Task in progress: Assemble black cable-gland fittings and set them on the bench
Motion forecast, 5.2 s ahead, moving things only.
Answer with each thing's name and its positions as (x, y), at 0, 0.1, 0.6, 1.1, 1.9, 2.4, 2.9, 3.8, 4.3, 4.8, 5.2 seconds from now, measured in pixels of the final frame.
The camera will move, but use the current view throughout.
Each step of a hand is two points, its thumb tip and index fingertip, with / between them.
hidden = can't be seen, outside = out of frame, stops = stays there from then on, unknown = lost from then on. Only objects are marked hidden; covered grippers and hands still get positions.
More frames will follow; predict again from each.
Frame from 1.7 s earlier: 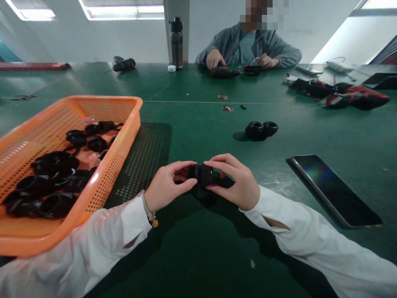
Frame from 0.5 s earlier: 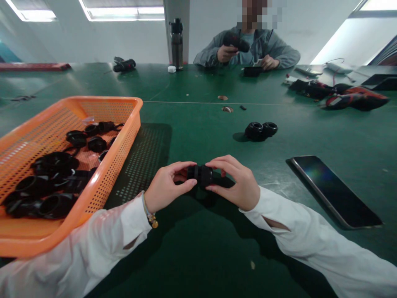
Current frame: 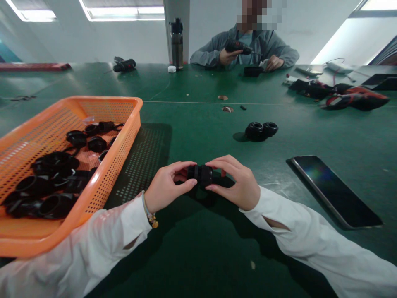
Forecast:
right hand: (204, 184)/(204, 169) (204, 184)/(204, 168) (204, 184)/(204, 169) (204, 184)/(204, 168) (204, 185)/(204, 169) (203, 185)/(204, 168) (204, 186)/(205, 168) (212, 180)/(209, 171) stops

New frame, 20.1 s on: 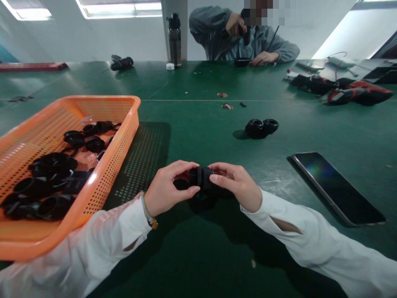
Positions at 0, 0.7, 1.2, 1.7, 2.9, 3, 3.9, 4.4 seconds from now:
right hand: (208, 177)/(205, 175) (203, 184)/(200, 164) (203, 183)/(200, 167) (203, 186)/(200, 171) (204, 185)/(201, 173) (203, 185)/(201, 174) (204, 181)/(200, 176) (204, 180)/(198, 161)

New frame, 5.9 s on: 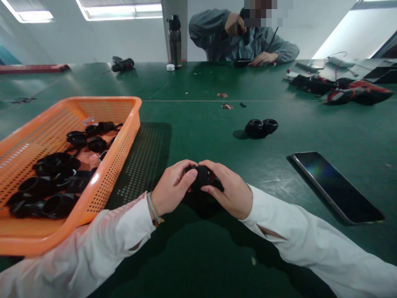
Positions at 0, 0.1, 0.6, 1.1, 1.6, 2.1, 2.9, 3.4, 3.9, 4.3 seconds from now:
left hand: (199, 168)/(201, 171) (193, 160)/(199, 172) (192, 157)/(191, 177) (191, 163)/(191, 182) (194, 166)/(193, 180) (209, 174)/(204, 169) (210, 181)/(204, 172) (211, 188)/(203, 172) (207, 188)/(204, 171) (208, 188)/(205, 169)
right hand: (200, 182)/(197, 168) (199, 183)/(197, 168) (198, 185)/(199, 169) (201, 186)/(199, 169) (206, 183)/(201, 172) (207, 178)/(203, 161) (211, 186)/(205, 166) (211, 183)/(203, 169) (212, 180)/(205, 170) (210, 179)/(203, 170)

